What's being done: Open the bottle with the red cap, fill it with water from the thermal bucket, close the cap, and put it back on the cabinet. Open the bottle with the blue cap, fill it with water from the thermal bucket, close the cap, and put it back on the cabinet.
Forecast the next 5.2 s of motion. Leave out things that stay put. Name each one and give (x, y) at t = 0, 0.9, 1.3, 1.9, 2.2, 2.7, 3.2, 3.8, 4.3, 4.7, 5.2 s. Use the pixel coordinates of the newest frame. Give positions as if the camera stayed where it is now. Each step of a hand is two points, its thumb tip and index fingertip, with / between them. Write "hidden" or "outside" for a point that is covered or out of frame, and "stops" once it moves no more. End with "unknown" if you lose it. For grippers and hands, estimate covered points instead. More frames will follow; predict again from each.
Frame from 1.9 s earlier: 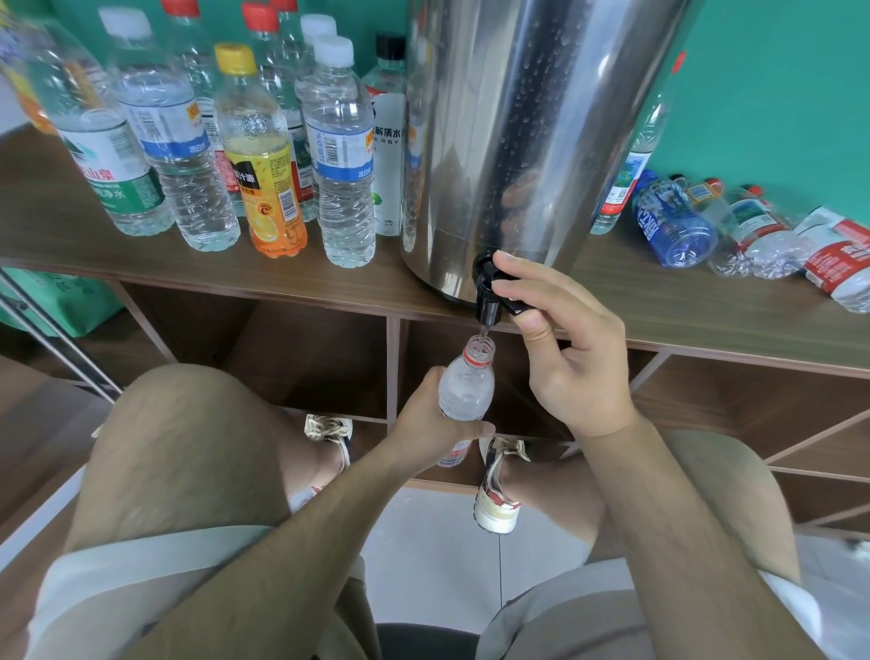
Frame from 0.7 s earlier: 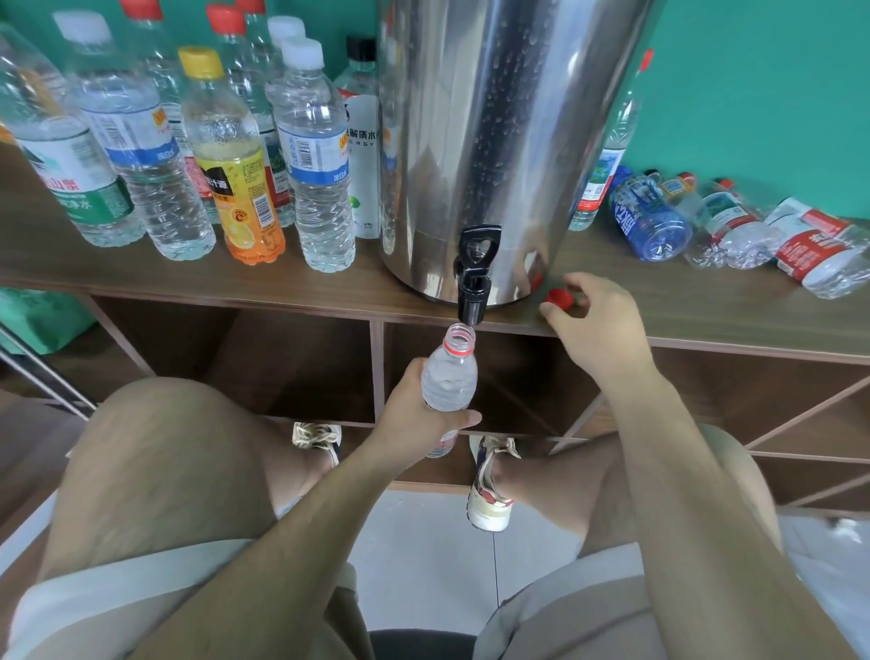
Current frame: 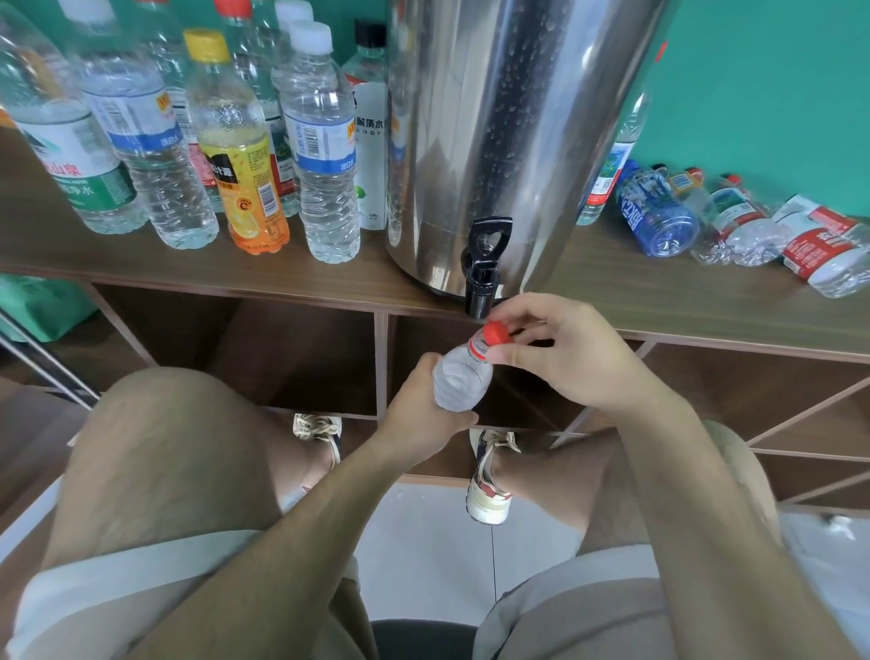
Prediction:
clear bottle with red label: (459, 385) (524, 416) (631, 314) (652, 211) (637, 202) (629, 168) stops
red bottle cap: (495, 332) (590, 338) (734, 201) (703, 114) (689, 104) (685, 73) stops
blue plastic bottle: (657, 214) (657, 214) (657, 214) (657, 214) (657, 214) (657, 214) (660, 211) (672, 261) (585, 393) (478, 426) (425, 374)
blue bottle cap: (629, 169) (629, 169) (629, 169) (629, 169) (629, 169) (629, 169) (632, 169) (647, 211) (603, 280) (523, 328) (504, 336)
left hand: (477, 410)/(454, 364) (544, 454)/(540, 391) (656, 348)/(652, 284) (700, 227)/(674, 170) (619, 285)/(593, 217) (618, 291)/(622, 230) (631, 292)/(646, 225) (643, 270)/(652, 252) (599, 410)/(566, 371) (520, 442)/(486, 373) (434, 413)/(437, 346)
right hand: (489, 354)/(489, 324) (557, 310)/(618, 358) (710, 167)/(777, 225) (672, 128)/(718, 142) (617, 223)/(663, 180) (650, 258)/(665, 225) (635, 247)/(685, 212) (631, 301)/(691, 272) (624, 381)/(648, 388) (480, 351)/(514, 368) (498, 326)/(509, 393)

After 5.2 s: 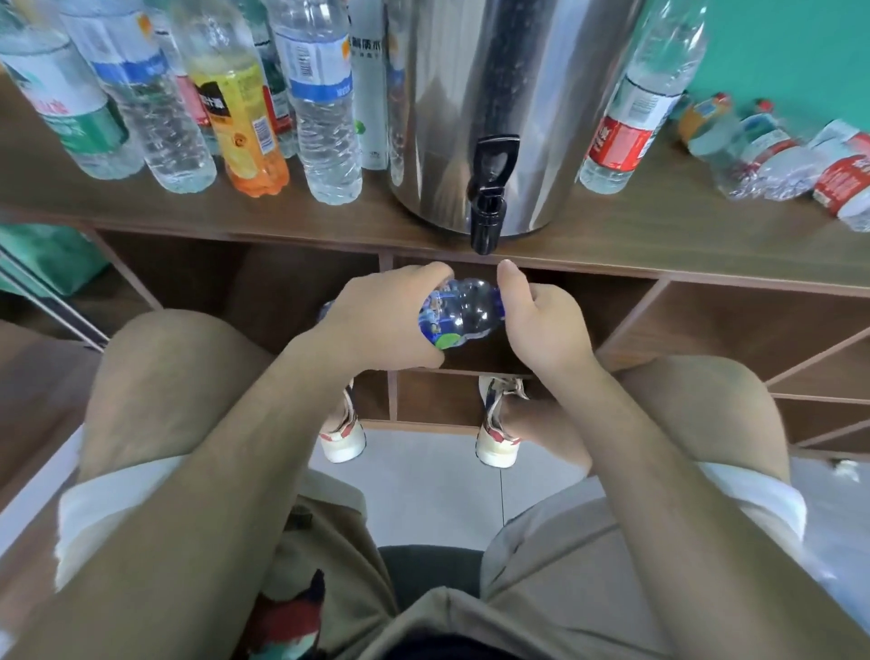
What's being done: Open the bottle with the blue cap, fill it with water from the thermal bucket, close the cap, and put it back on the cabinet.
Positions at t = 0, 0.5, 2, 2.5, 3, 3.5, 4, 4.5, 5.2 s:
blue plastic bottle: (432, 314) (411, 336) (457, 319) stops
blue bottle cap: (516, 278) (493, 284) (585, 231) (558, 203) hidden hidden hidden hidden hidden
black tap lever: (496, 161) (496, 161) (496, 161) (496, 161) (494, 169) (482, 192) (511, 217) (506, 219) (506, 222)
left hand: (442, 353)/(444, 287) (427, 373)/(442, 313) (476, 352)/(455, 289) (482, 352)/(462, 291) (487, 357)/(471, 289) (490, 350)/(470, 278) stops
right hand: (506, 264)/(517, 332) (493, 297)/(486, 279) (575, 243)/(598, 229) (560, 138)/(553, 90) (483, 182)/(474, 162) (520, 206)/(491, 186) (502, 224)/(501, 201) (520, 218)/(504, 194) (533, 212)/(505, 194)

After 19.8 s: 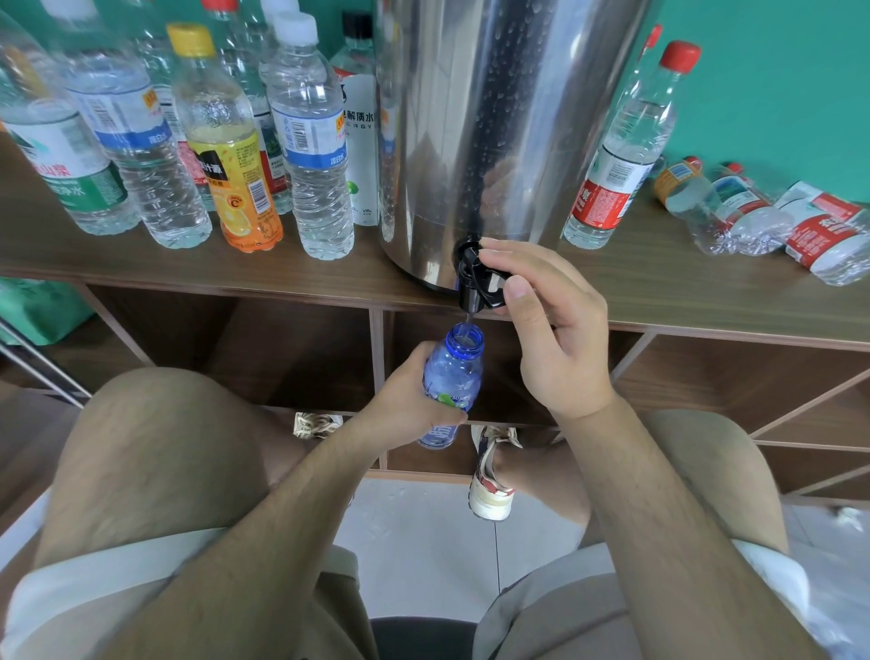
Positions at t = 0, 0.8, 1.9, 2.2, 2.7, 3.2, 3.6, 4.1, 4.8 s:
right hand: (517, 274)/(488, 255) (517, 276)/(489, 257) (517, 276)/(489, 257) (518, 274)/(489, 256) (516, 274)/(488, 257) (507, 284)/(479, 263) (503, 291)/(473, 266) (499, 288)/(474, 258) (500, 285)/(476, 258)

